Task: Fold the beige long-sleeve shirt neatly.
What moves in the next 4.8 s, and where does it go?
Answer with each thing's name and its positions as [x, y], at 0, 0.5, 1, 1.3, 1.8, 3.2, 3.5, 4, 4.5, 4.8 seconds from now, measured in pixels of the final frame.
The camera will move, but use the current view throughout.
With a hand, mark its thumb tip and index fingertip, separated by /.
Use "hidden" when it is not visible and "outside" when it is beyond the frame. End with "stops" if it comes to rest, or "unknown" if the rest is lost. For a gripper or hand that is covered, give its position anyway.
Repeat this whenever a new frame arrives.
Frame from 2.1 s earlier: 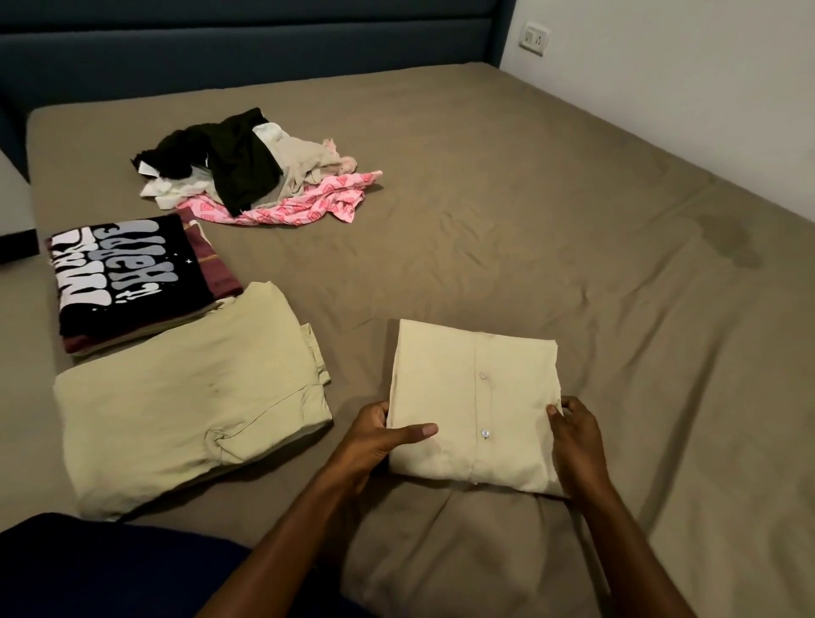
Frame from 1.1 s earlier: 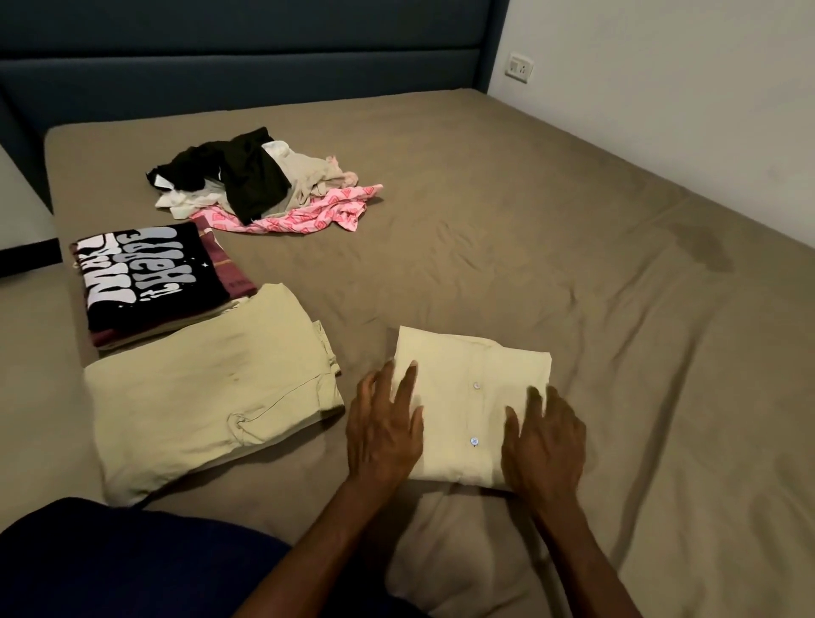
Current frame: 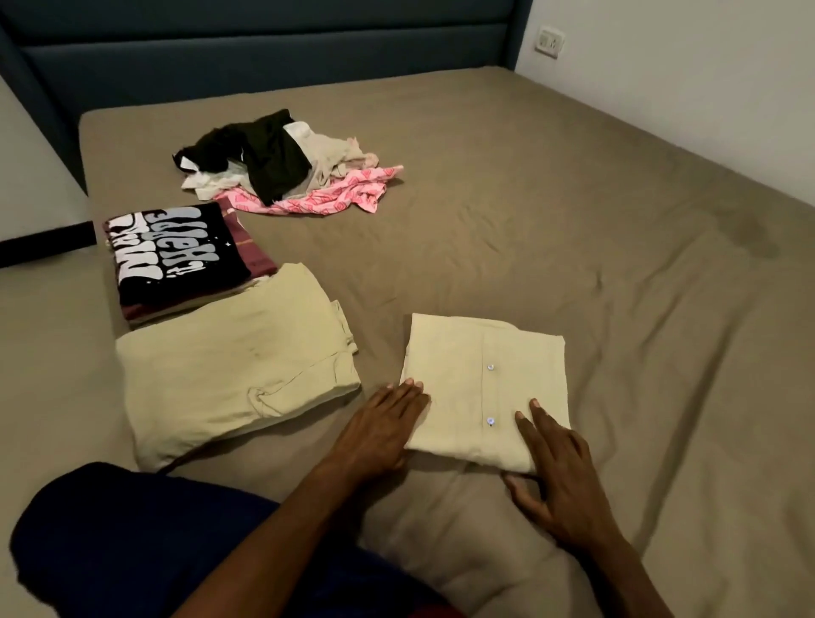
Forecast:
beige long-sleeve shirt: [485, 390] [474, 373] [490, 404] [484, 403] [482, 399] [463, 363] [360, 310] [176, 231] [167, 236] [157, 233]
left hand: [406, 465]/[422, 407] [420, 374]/[420, 354] [459, 294]/[448, 269] [471, 401]/[455, 358] [418, 401]/[382, 383] [396, 369]/[389, 346] [297, 322]/[284, 296] [109, 247]/[100, 221] [106, 244]/[105, 236] [136, 206]/[110, 182]
right hand: [512, 477]/[524, 417] [505, 408]/[500, 379] [532, 366]/[534, 363] [499, 373]/[501, 340] [515, 362]/[530, 345] [505, 335]/[489, 315] [407, 286]/[394, 271] [237, 221]/[231, 206] [227, 226]/[228, 219] [182, 215]/[198, 190]

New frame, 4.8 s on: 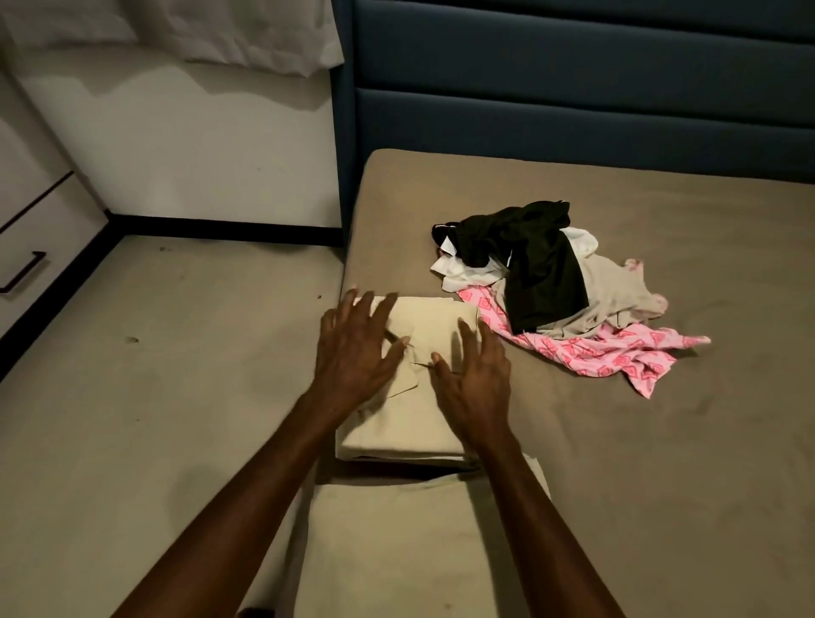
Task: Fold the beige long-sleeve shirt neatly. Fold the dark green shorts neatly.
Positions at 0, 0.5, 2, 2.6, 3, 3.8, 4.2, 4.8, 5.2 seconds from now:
dark green shorts: [530, 259] [530, 259] [624, 389] [690, 614] outside outside outside outside outside
left hand: [402, 337]/[389, 295] [408, 359]/[394, 325] [649, 489]/[694, 489] outside outside outside outside outside outside
right hand: [439, 353]/[464, 322] [423, 366]/[438, 335] unknown

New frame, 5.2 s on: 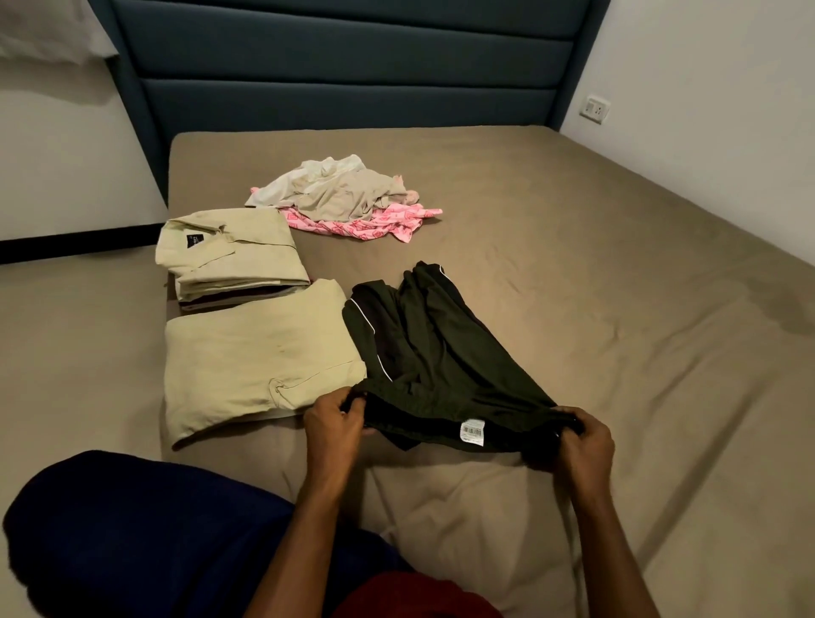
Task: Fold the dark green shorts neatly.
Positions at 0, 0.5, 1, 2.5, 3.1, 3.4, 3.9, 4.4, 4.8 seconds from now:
dark green shorts: [443, 367] [443, 349] [467, 225] [510, 369] [509, 378] [508, 379] [506, 391] [506, 366] [507, 360]
left hand: [357, 399]/[365, 392] [365, 379]/[376, 358] [413, 166]/[421, 159] [400, 422]/[420, 397] [405, 429]/[402, 400] [401, 431]/[398, 412] [426, 318]/[413, 308] [433, 255]/[427, 268] [430, 250]/[414, 255]
right hand: [564, 434]/[550, 415] [573, 414]/[574, 396] [588, 210]/[589, 198] [608, 547]/[608, 485] [604, 500]/[640, 493] [604, 496]/[624, 496] [639, 362]/[632, 367] [629, 323]/[635, 328] [638, 323]/[641, 332]

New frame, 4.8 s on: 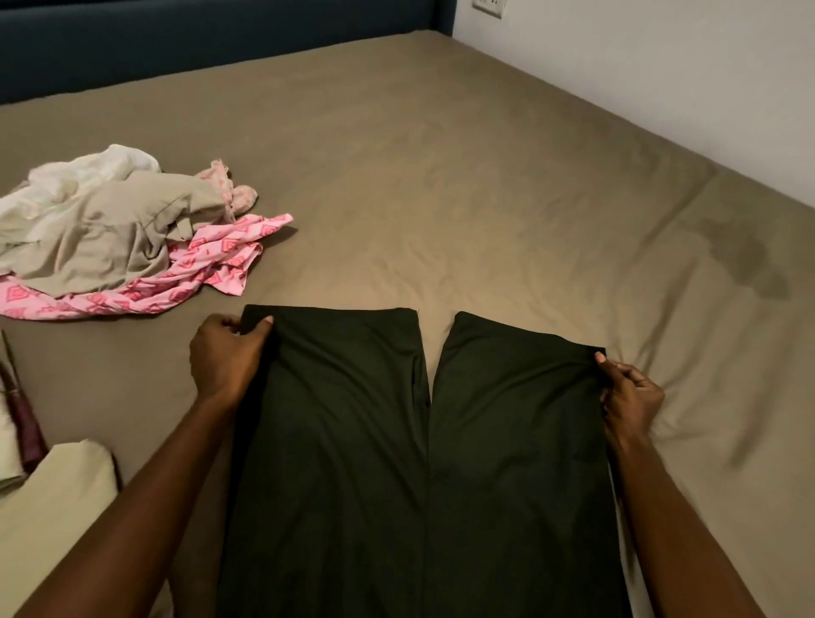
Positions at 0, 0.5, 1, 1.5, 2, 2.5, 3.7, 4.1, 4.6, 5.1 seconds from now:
dark green shorts: [427, 482] [425, 477] [419, 469] [419, 466] [417, 472] [420, 486] [416, 564] [416, 584] [421, 600] [427, 617]
left hand: [269, 317]/[246, 327] [421, 310]/[411, 307] [465, 307]/[457, 304] [469, 312]/[465, 295] [492, 364]/[481, 319] [490, 446]/[473, 390] outside outside outside outside
right hand: [599, 356]/[606, 371] [598, 356]/[597, 366] [606, 357]/[599, 368] [610, 354]/[600, 367] [598, 361]/[599, 363] [604, 360]/[606, 367] outside outside outside outside

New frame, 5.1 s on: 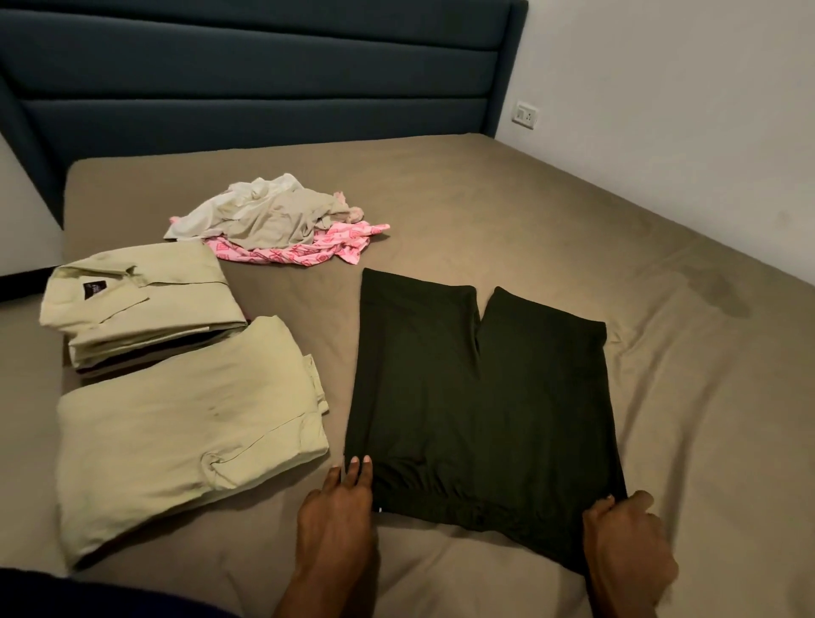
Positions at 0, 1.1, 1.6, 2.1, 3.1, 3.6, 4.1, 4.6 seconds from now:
dark green shorts: [484, 410] [493, 421] [545, 419] [558, 425] [548, 434] [546, 453] [548, 464] [548, 463]
left hand: [381, 503]/[376, 435] [381, 477]/[369, 454] [597, 525]/[593, 502] [540, 531]/[514, 461] [484, 535]/[511, 489] [498, 558]/[505, 488] [503, 580]/[513, 528] [471, 480]/[471, 472]
right hand: [615, 511]/[631, 525] [387, 362]/[384, 364] [616, 429]/[616, 431] [628, 483]/[639, 501] [600, 519]/[614, 527] [606, 546]/[624, 576] [613, 572]/[631, 555] [597, 457]/[618, 436]

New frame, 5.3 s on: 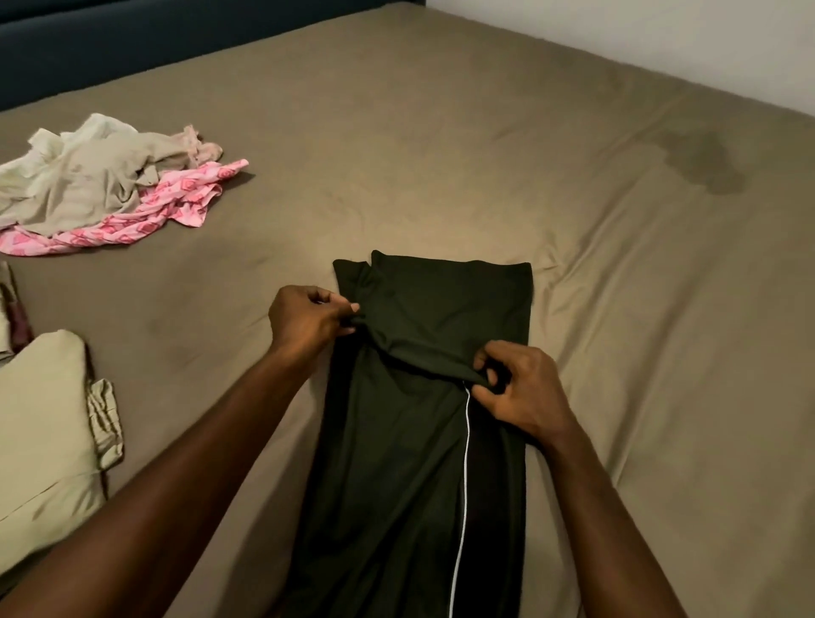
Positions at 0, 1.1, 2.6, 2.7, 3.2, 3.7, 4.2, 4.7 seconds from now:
dark green shorts: [420, 440] [428, 405] [427, 405] [429, 405] [431, 412] [427, 455] [404, 482] [396, 488]
left hand: [355, 307]/[347, 309] [388, 267]/[371, 271] [510, 272]/[503, 265] [517, 261]/[510, 257] [437, 313]/[431, 291] [336, 385]/[313, 350] [318, 503]/[295, 523] [288, 532]/[277, 540]
right hand: [474, 386]/[481, 376] [513, 335]/[520, 347] [519, 331]/[522, 347] [522, 333]/[526, 347] [529, 337]/[532, 350] [524, 336]/[528, 349] [485, 545]/[504, 599] [509, 587]/outside

